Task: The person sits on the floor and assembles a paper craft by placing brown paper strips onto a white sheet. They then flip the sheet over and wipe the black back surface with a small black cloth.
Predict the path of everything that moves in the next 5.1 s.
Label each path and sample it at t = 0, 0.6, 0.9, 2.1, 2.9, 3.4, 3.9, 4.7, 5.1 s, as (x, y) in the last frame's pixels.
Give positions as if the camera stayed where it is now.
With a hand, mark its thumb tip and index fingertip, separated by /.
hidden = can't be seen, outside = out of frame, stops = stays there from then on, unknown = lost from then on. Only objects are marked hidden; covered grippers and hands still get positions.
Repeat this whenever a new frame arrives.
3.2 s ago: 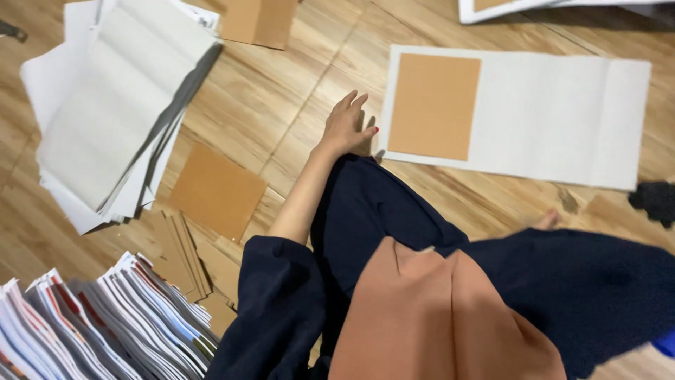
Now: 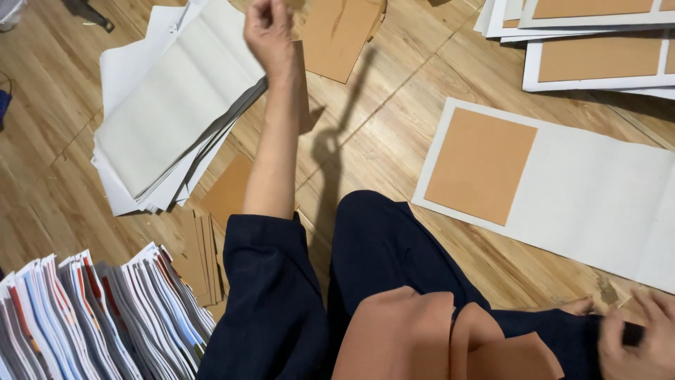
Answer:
narrow brown cardboard strip: hidden outside outside (531, 180) (509, 178) stops
left hand: outside/(279, 2) (545, 243)/(550, 257) (584, 281)/(583, 292) (484, 219)/(496, 171) (482, 233)/(497, 163) stops

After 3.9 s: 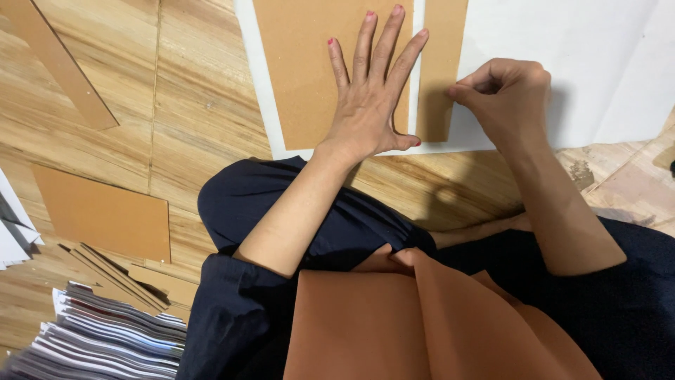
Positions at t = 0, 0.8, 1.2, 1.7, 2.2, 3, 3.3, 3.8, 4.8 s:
right hand: (447, 87)/(462, 94) (449, 86)/(463, 95) (449, 84)/(460, 91) (454, 96)/(472, 47) (452, 102)/(464, 39) (449, 101)/(462, 38) (449, 101)/(461, 38) (447, 102)/(460, 38) (456, 97)/(484, 32)

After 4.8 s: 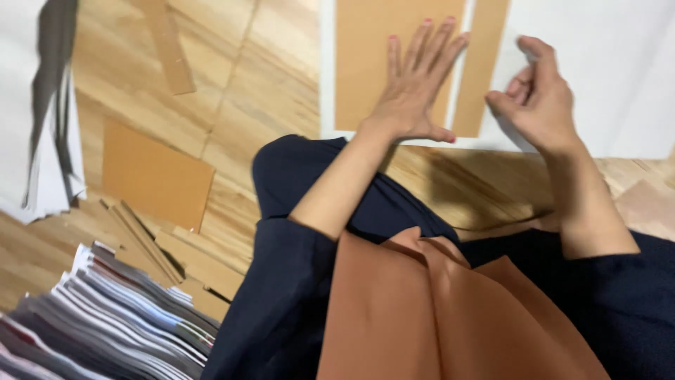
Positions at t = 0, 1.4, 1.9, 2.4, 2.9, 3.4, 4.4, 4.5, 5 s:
narrow brown cardboard strip: (166, 37) (515, 92) (562, 90) (639, 58) (599, 65) (593, 64) (533, 59) (530, 59) (522, 59)
left hand: (454, 144)/(464, 36) (486, 125)/(493, 124) (529, 115)/(552, 125) (492, 131)/(458, 92) (477, 132)/(458, 87) (474, 131)/(457, 86) (488, 129)/(492, 73) (491, 133)/(493, 76) (491, 131)/(494, 79)
right hand: (490, 96)/(520, 42) (502, 121)/(500, 106) (563, 121)/(559, 118) (638, 67)/(643, 70) (606, 67)/(608, 70) (602, 66)/(603, 70) (540, 63)/(553, 66) (537, 65)/(550, 65) (531, 66)/(549, 67)

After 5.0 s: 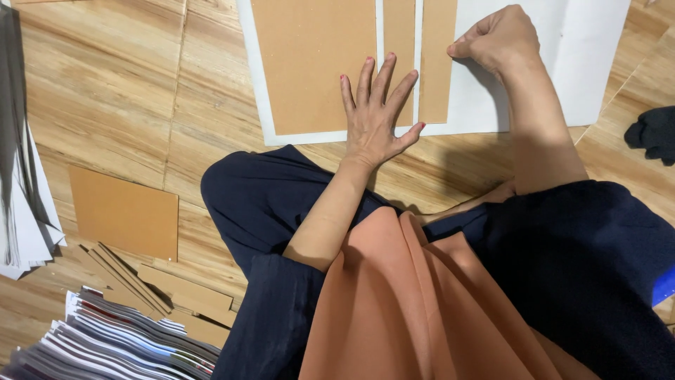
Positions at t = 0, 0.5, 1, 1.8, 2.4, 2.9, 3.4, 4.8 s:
left hand: (426, 121)/(415, 72) (425, 122)/(416, 73) (424, 121)/(420, 73) (424, 121)/(420, 74) (424, 122)/(420, 74) (424, 121)/(421, 74) (426, 122)/(409, 64) (360, 138)/(334, 45)
right hand: (448, 53)/(464, 52) (446, 51)/(458, 50) (448, 52)/(457, 51) (448, 52)/(458, 53) (449, 51)/(459, 51) (451, 52)/(460, 51) (472, 43)/(470, 59) (418, 128)/(439, 60)

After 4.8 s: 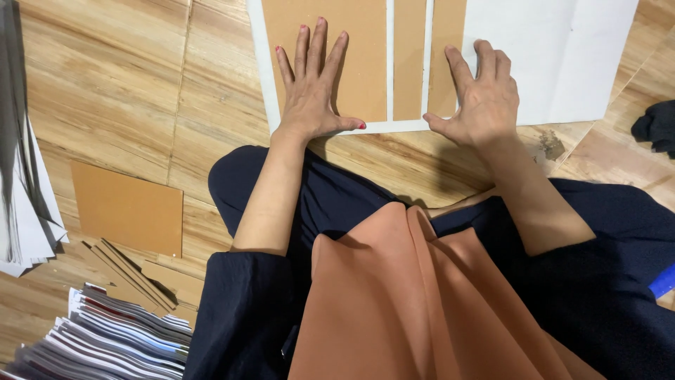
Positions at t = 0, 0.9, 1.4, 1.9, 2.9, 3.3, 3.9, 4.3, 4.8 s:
narrow brown cardboard strip: (446, 44) (446, 45) (440, 45) (440, 45) (440, 45) (442, 46) (441, 47) (441, 47) (439, 27)
left hand: (368, 130)/(344, 35) (370, 131)/(344, 35) (365, 127)/(339, 33) (360, 127)/(338, 34) (405, 69)/(410, 34) (419, 62)/(426, 33) (417, 63)/(427, 32) (420, 62)/(427, 32) (350, 52)/(347, 45)
right hand: (428, 119)/(451, 50) (426, 119)/(452, 49) (465, 105)/(497, 25) (477, 99)/(516, 26) (472, 75)/(478, 35) (466, 72)/(461, 42) (467, 73)/(459, 43) (467, 74)/(460, 41) (543, 50)/(550, 23)

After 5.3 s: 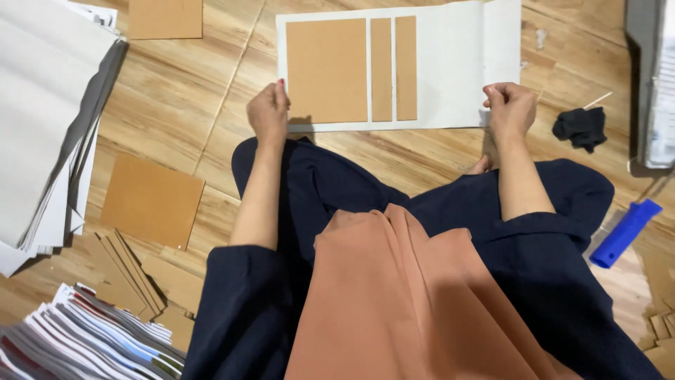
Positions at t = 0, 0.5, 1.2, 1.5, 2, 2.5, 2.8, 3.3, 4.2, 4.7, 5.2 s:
square brown cardboard panel: (152, 202) (152, 202) (152, 202) (152, 202) (155, 194) (164, 77) (281, 26) (428, 38) (467, 60) (458, 71) (456, 75)
left hand: (280, 80)/(285, 103) (304, 111)/(299, 110) (139, 242)/(149, 242) (137, 241)/(145, 244) (151, 236)/(159, 236) (164, 134)/(173, 134) (281, 49)/(290, 54) (399, 50)/(394, 65) (428, 60)/(424, 63) (418, 69)/(415, 74) (417, 76)/(413, 78)
right hand: (487, 88)/(486, 91) (447, 126)/(451, 123) (439, 100)/(434, 100) (231, 140)/(223, 140) (199, 169)/(199, 166) (218, 94)/(218, 87) (315, 52)/(322, 60) (421, 69)/(424, 74) (508, 69)/(516, 65) (497, 79)/(504, 76) (495, 82)/(503, 80)

